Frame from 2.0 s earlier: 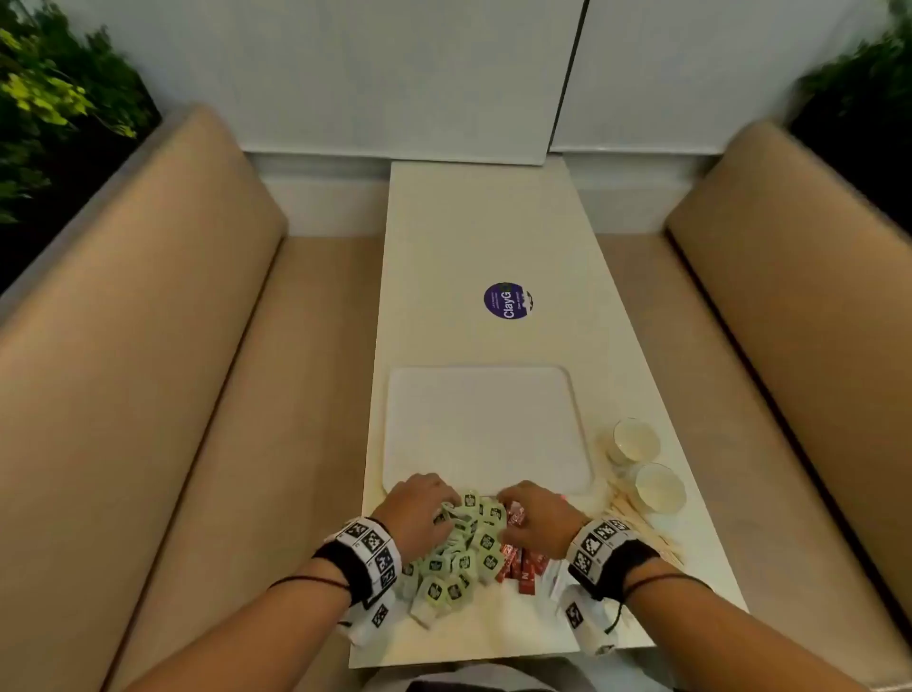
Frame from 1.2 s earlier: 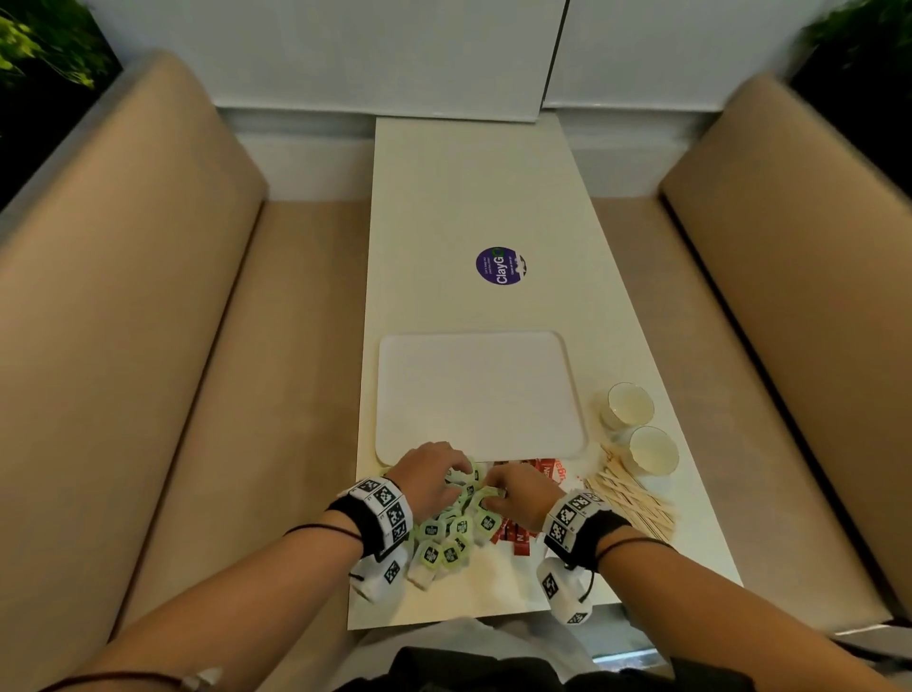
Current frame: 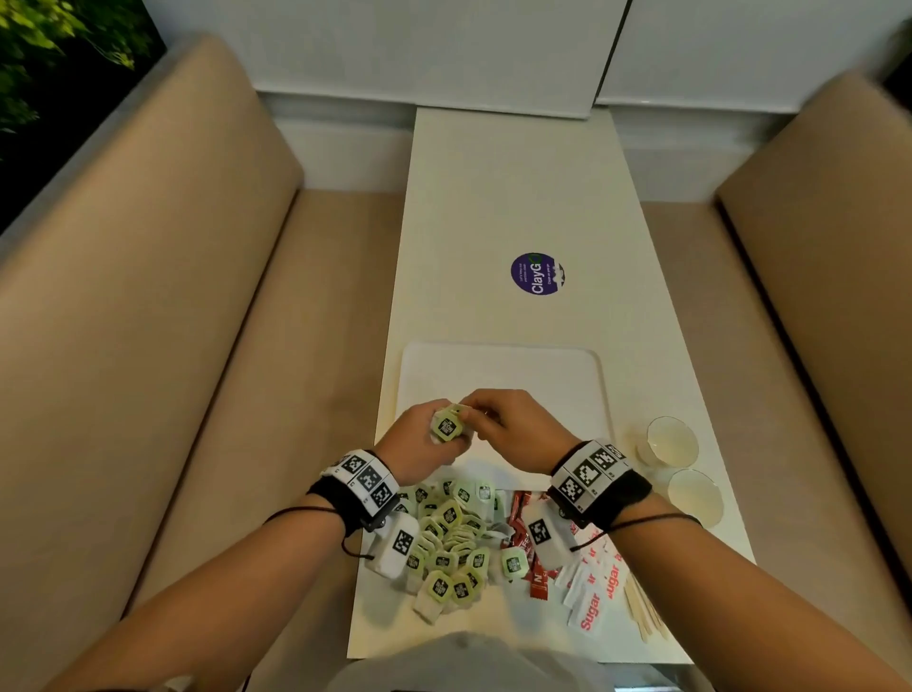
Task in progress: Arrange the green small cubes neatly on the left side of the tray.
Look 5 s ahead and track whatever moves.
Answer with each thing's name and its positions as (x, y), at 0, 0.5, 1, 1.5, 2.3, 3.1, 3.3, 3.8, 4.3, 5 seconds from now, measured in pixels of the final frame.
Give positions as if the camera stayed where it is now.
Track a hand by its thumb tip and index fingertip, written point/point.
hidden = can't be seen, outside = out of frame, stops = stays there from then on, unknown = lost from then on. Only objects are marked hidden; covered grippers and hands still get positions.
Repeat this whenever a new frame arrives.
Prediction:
green tea bag: hidden (452, 384) (434, 351) (427, 329) (416, 326) (414, 318) stops
bunch of green tea bags: (446, 425) (420, 389) (404, 364) (392, 347) (399, 350) (398, 351) (400, 351) (401, 351) (404, 349) (397, 341)
left hand: (468, 438)/(463, 430) (444, 398)/(438, 400) (427, 368)/(422, 374) (408, 357)/(402, 348) (410, 363)/(409, 351) (419, 356)/(416, 353) (420, 354)/(418, 352) (403, 364)/(414, 354) (403, 360)/(416, 357) (420, 348)/(419, 345)
right hand: (464, 408)/(457, 418) (458, 376)/(454, 387) (442, 369)/(440, 373) (434, 347)/(437, 358) (423, 341)/(431, 346) (434, 339)/(433, 347) (431, 353)/(437, 366) (444, 351)/(446, 361) (441, 348)/(446, 362) (425, 344)/(427, 358)

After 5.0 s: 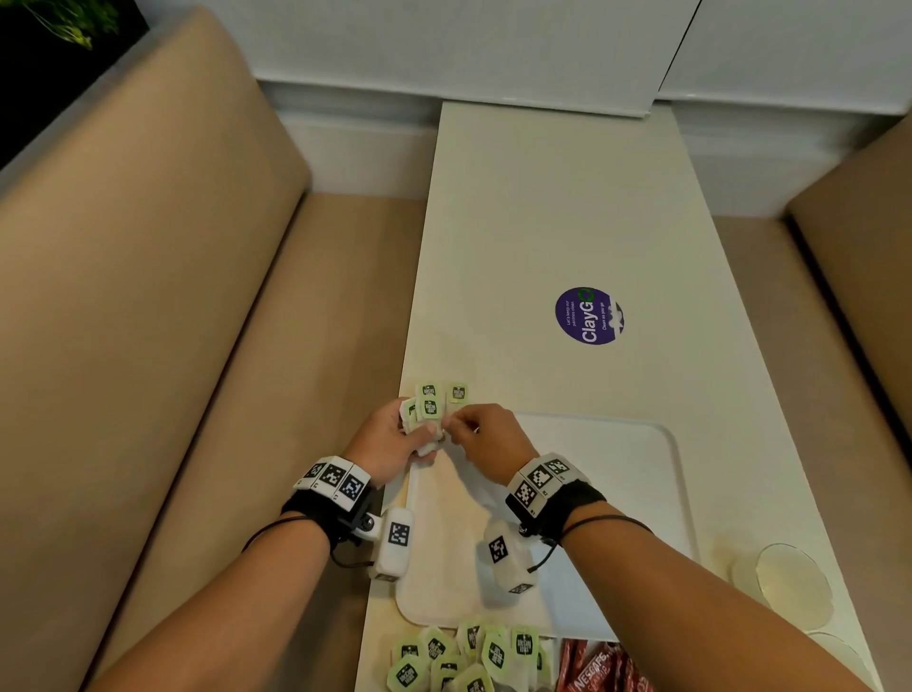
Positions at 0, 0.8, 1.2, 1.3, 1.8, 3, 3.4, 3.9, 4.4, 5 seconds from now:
green tea bag: (430, 411) (479, 398) (491, 403) (489, 404) (487, 400) hidden (490, 393) stops
bunch of green tea bags: (410, 415) (413, 415) (397, 405) (400, 404) (411, 392) (409, 432) (408, 423) (394, 417) (407, 417) (411, 422)
left hand: (441, 428)/(439, 420) (428, 421)/(432, 418) (424, 416)/(419, 410) (424, 414)/(421, 410) (421, 396)/(414, 412) (435, 442)/(435, 420) (433, 427)/(429, 429) (419, 424)/(417, 419) (424, 437)/(430, 419) (426, 432)/(432, 423)
right hand: (447, 419)/(449, 436) (488, 411)/(488, 428) (500, 413)/(501, 430) (498, 412)/(500, 429) (496, 412)/(507, 429) (458, 395)/(457, 408) (452, 419)/(457, 429) (448, 420)/(449, 446) (452, 416)/(460, 419) (477, 414)/(475, 413)

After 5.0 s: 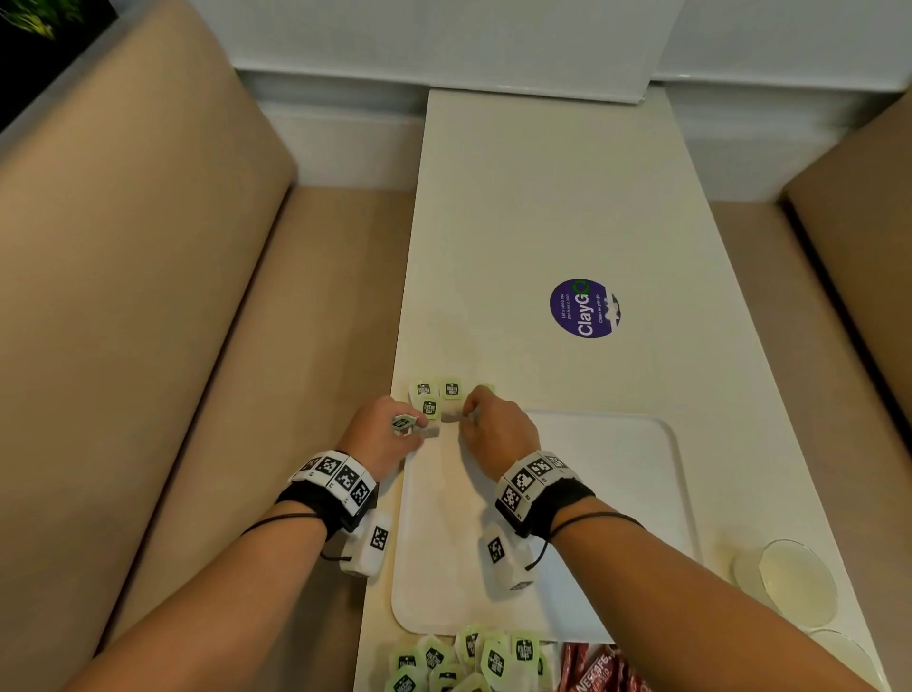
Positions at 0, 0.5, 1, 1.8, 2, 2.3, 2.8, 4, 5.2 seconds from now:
bunch of green tea bags: (403, 424) (402, 416) (410, 416) (437, 400) (453, 392) (459, 408) (453, 404) stops
left hand: (419, 434)/(425, 424) (419, 431)/(421, 420) (427, 430)/(409, 366) (432, 417)/(429, 425) (432, 413)/(432, 409) (411, 406)/(396, 425) (421, 414)/(419, 417) (492, 658)/(473, 618) (476, 595)/(475, 621)
right hand: (471, 414)/(469, 413) (482, 410)/(479, 396) (446, 408)/(444, 393) (444, 413)/(448, 409) (464, 406)/(466, 422) (472, 417)/(472, 431) (467, 414)/(478, 422) (521, 654)/(514, 614) (579, 674)/(586, 675)

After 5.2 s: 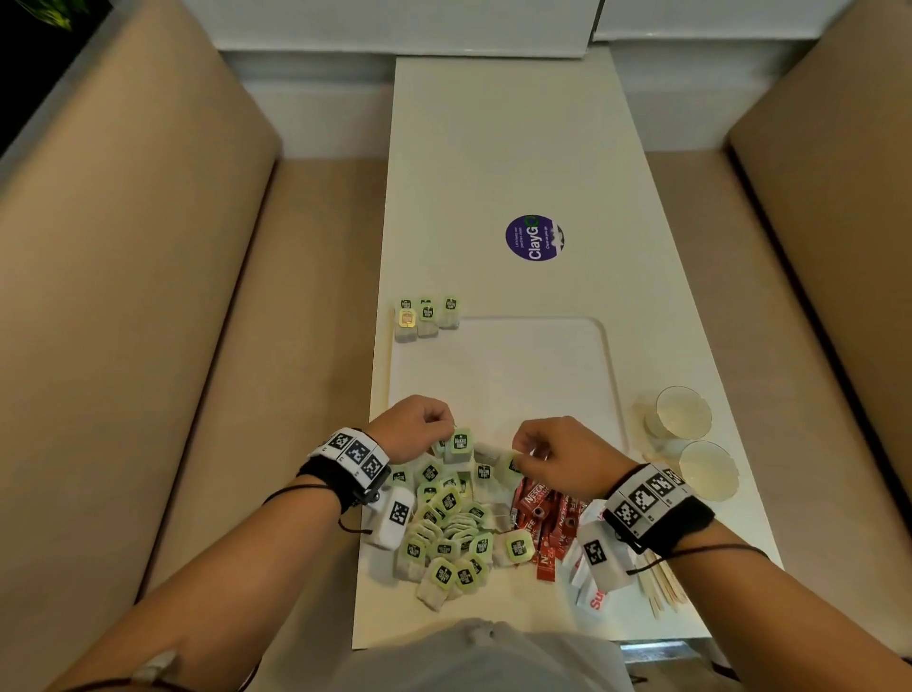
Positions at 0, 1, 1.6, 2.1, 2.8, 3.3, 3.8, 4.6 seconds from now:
green tea bag: (510, 465) (485, 420) (464, 381) (458, 327) (449, 314) (449, 305) stops
bunch of green tea bags: (457, 445) (450, 423) (430, 390) (408, 354) (400, 334) (405, 340) (393, 339) (381, 333)
left hand: (445, 428)/(444, 442) (469, 435)/(482, 408) (458, 390)/(454, 391) (426, 361)/(428, 354) (408, 345)/(417, 340) (420, 347)/(418, 333) (418, 343)/(410, 339) (399, 336)/(402, 329)
right hand: (514, 460)/(519, 462) (489, 406)/(485, 407) (466, 396)/(477, 404) (470, 338)/(469, 351) (459, 325)/(458, 335) (436, 324)/(440, 329) (432, 326)/(439, 339) (418, 333)/(428, 350)

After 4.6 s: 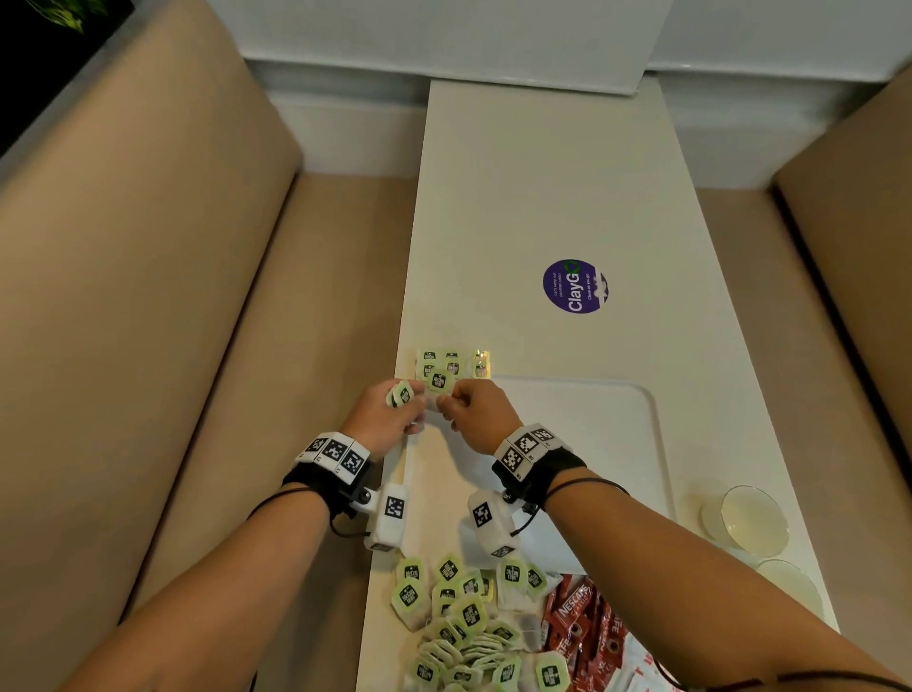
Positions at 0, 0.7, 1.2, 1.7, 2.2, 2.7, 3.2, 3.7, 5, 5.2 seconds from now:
bunch of green tea bags: (400, 395) (392, 397) (401, 401) (404, 401) (410, 409) (428, 411) (471, 378) (479, 387) stops
green tea bag: hidden hidden (428, 387) (460, 391) (450, 385) stops
left hand: (421, 400)/(424, 392) (395, 405)/(404, 394) (420, 394)/(425, 394) (421, 401)/(428, 400) (417, 386)/(437, 401) (432, 381)/(452, 380) (417, 405)/(419, 392) (417, 405)/(426, 398) (452, 508)/(445, 497) (463, 562)/(446, 542)
right hand: (443, 397)/(453, 418) (427, 389)/(442, 376) (435, 389)/(442, 401) (460, 402)/(471, 421) (443, 396)/(465, 411) (437, 410)/(432, 408) (482, 390)/(482, 394) (485, 400)/(487, 385) (517, 503)/(515, 493) (518, 550)/(518, 545)

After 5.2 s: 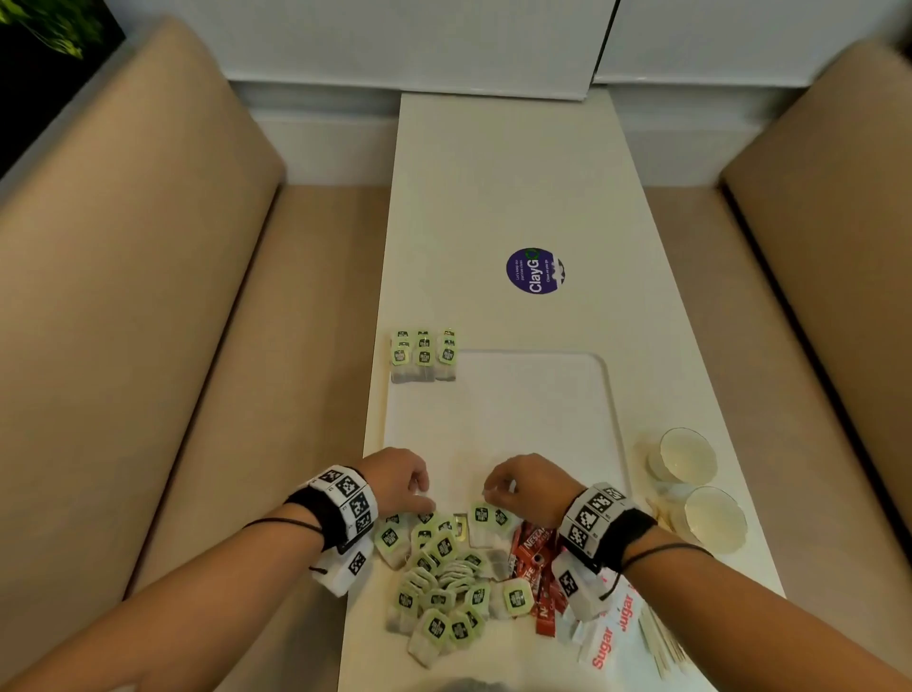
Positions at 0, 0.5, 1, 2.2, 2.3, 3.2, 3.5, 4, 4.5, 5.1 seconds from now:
green tea bag: hidden (481, 521) (488, 494) (472, 455) (474, 451) (431, 414) (415, 414) (409, 378) (399, 368) (398, 366)
bunch of green tea bags: hidden (433, 515) (437, 489) (444, 448) (438, 445) (401, 421) (388, 422) (369, 403) (364, 391) (369, 389)
left hand: (437, 506)/(423, 492) (440, 526)/(436, 515) (451, 498)/(444, 501) (451, 465)/(462, 451) (443, 456)/(458, 446) (426, 419)/(425, 418) (411, 420)/(412, 418) (380, 414)/(385, 403) (368, 406)/(379, 389) (374, 393)/(383, 385)
right hand: (485, 492)/(486, 491) (485, 516)/(485, 509) (491, 493)/(490, 489) (471, 440)/(463, 429) (476, 432)/(468, 422) (439, 430)/(442, 444) (428, 426)/(429, 442) (421, 394)/(422, 413) (408, 382)/(418, 394) (397, 376)/(413, 382)

